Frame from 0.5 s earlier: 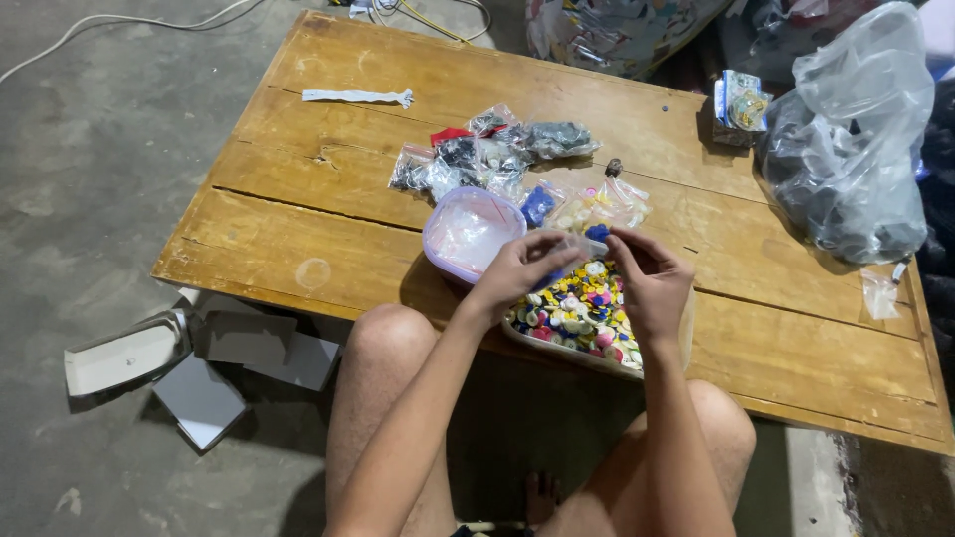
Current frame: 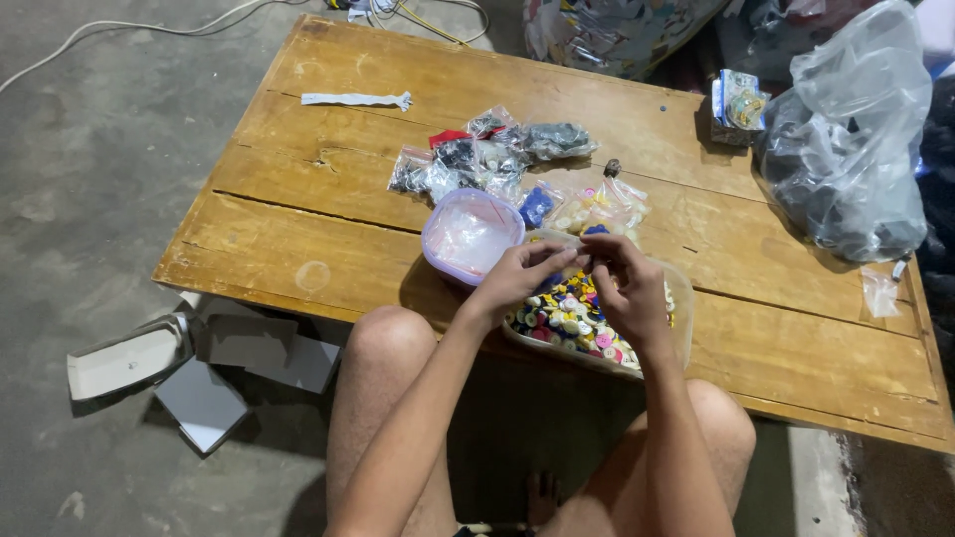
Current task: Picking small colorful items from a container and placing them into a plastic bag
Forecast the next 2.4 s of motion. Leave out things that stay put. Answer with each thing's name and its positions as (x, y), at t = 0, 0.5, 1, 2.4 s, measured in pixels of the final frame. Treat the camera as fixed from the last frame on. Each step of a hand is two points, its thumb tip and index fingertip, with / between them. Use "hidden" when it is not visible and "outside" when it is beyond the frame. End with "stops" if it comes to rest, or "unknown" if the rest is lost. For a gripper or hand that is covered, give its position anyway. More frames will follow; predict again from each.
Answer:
small plastic bag of blue buttons: (561, 268) (560, 269) (560, 272) (543, 224)
left hand: (581, 252)/(579, 251) (578, 247)/(585, 246) (581, 248)/(588, 249) (563, 230)/(563, 221)
right hand: (599, 262)/(583, 238) (600, 254)/(597, 228) (592, 250)/(597, 239) (547, 284)/(553, 274)

